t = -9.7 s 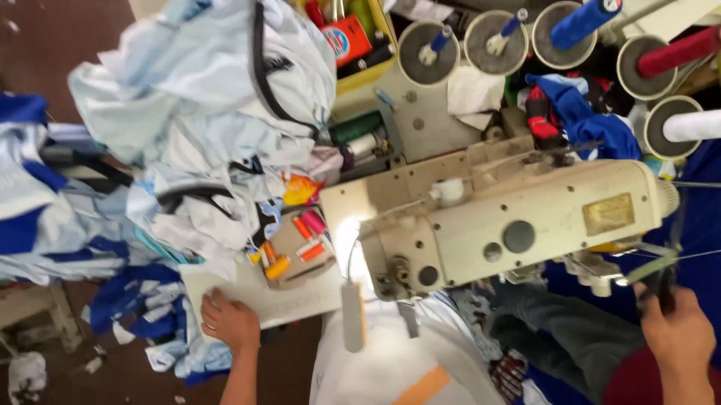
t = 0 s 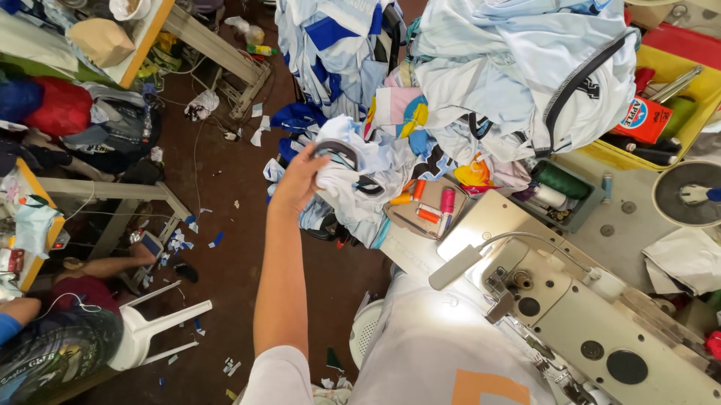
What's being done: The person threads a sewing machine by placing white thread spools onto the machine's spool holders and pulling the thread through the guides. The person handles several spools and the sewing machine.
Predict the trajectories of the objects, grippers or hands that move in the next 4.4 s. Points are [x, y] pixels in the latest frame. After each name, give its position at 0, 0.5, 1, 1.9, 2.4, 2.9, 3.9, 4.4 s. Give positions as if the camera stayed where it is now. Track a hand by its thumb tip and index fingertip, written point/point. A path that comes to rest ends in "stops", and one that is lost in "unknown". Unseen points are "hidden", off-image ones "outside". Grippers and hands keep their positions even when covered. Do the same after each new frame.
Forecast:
small pale blue jersey with dark collar: [355, 174] [367, 184] [373, 188] [374, 183] [371, 174] [369, 175] [385, 179] [383, 177]
left hand: [331, 158]/[329, 143] [347, 194]/[343, 152] [346, 179]/[355, 152] [366, 194]/[367, 189] [371, 214]/[376, 208] [377, 224]/[385, 215] [380, 202]/[389, 192] [378, 199]/[386, 189]

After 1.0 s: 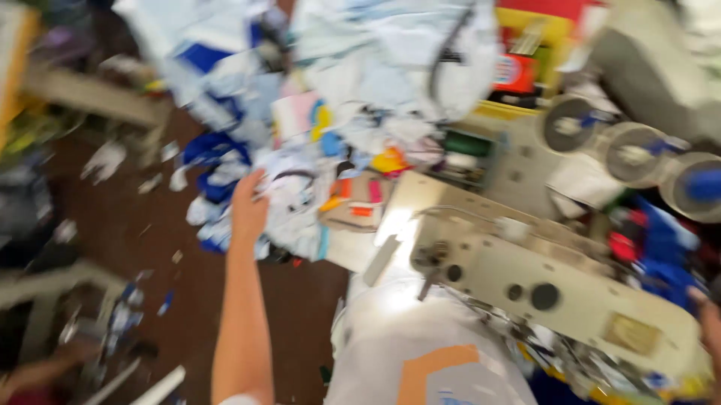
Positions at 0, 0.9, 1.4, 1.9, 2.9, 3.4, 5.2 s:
black-handled scissors: hidden outside hidden hidden outside [682, 198] hidden
small pale blue jersey with dark collar: [291, 202] [294, 196] [289, 188] [284, 190] [300, 190] [295, 190] [337, 191]
left hand: [262, 201]/[262, 172] [291, 208]/[291, 203] [303, 227]/[306, 220] [309, 235]/[314, 224] [304, 214]/[310, 202] [299, 212]/[304, 200] [397, 78]/[419, 59]
right hand: [703, 303]/[693, 295] [711, 288]/outside unknown

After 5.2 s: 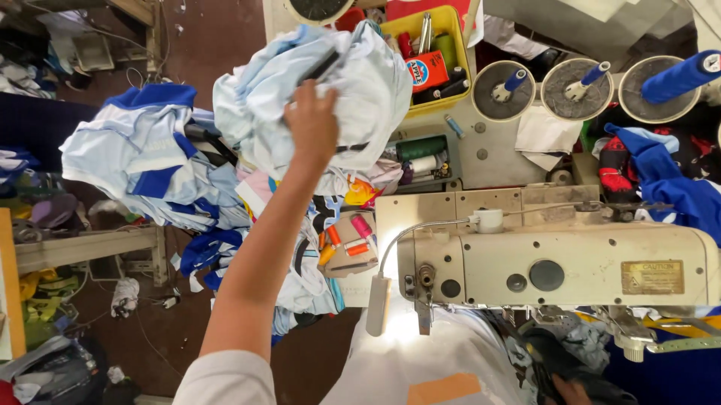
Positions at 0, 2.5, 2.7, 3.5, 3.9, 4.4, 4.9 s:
large pale blue jersey with dark trim: [315, 96] [284, 138] stops
large blue thread spool: [679, 78] hidden [547, 138] [440, 161] stops
thin blue thread spool: [514, 81] [483, 76] hidden hidden hidden hidden hidden
thin blue thread spool: [594, 74] [594, 74] [594, 74] [594, 74] [595, 79] [519, 124] [449, 125]
small white thread spool: [421, 164] [421, 164] [421, 164] hidden hidden [382, 168] [371, 172]
left hand: [320, 116]/[331, 91] [491, 81]/[493, 77] [414, 156]/[416, 152] [411, 158]/[425, 160] [416, 163]/[437, 159] [381, 170]/[388, 159] [371, 169]/[369, 144]

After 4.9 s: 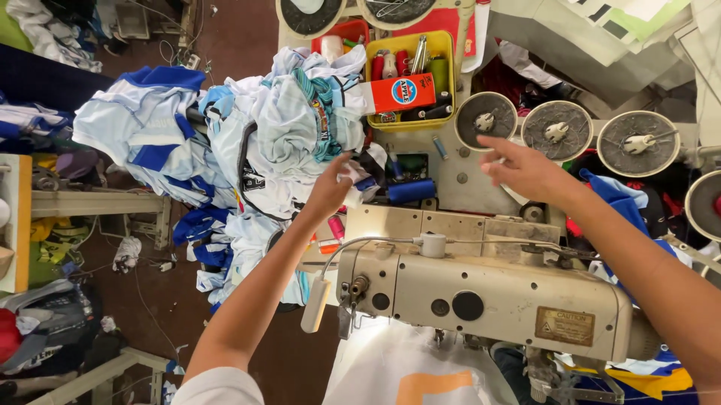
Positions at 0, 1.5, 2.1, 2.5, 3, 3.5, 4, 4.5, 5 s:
small white thread spool: [351, 182] [523, 185] [557, 171] [630, 166] [697, 147] [665, 135] stops
left hand: [352, 180]/[356, 156] [477, 155]/[469, 161] [512, 170]/[517, 177] [530, 176]/[519, 181] [562, 184]/[550, 191] [619, 160]/[612, 158] outside/[708, 146] outside [618, 134]/[617, 130]
right hand: [487, 170]/[477, 140] [532, 202]/[537, 172] [564, 189]/[573, 167] [629, 180]/[652, 167] [691, 161]/[716, 141] [667, 146]/[688, 106] [707, 155]/[717, 149] outside [638, 131]/[630, 131]

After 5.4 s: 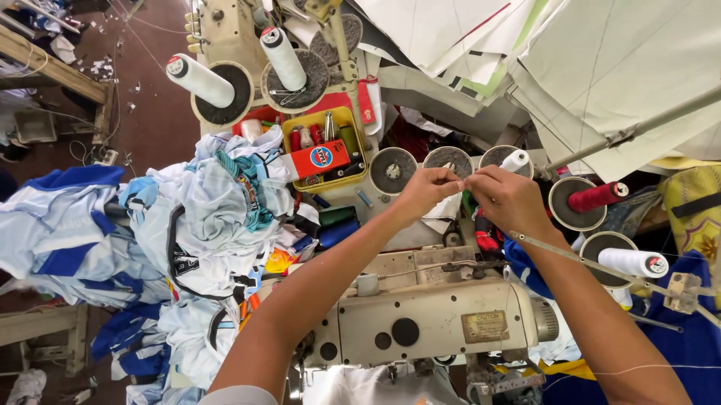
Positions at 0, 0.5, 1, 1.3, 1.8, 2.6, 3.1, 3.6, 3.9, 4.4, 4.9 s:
left hand: [462, 186]/[462, 184] [440, 205]/[441, 203] [453, 186]/[458, 213] [498, 178]/[498, 182] [507, 157]/[498, 156] [499, 185]/[493, 185] [503, 181]/[506, 178] [497, 179]/[503, 175] [509, 166]/[508, 167] [485, 167]/[481, 178] [336, 174]/[338, 172]
right hand: [472, 182]/[468, 185] [462, 199]/[461, 200] [468, 203]/[465, 203] [485, 199]/[484, 193] [520, 175]/[520, 173] [509, 186]/[509, 176] [502, 208]/[525, 160] [511, 180]/[554, 143] [513, 180]/[547, 145] [514, 192]/[534, 164] [473, 223]/[470, 212]

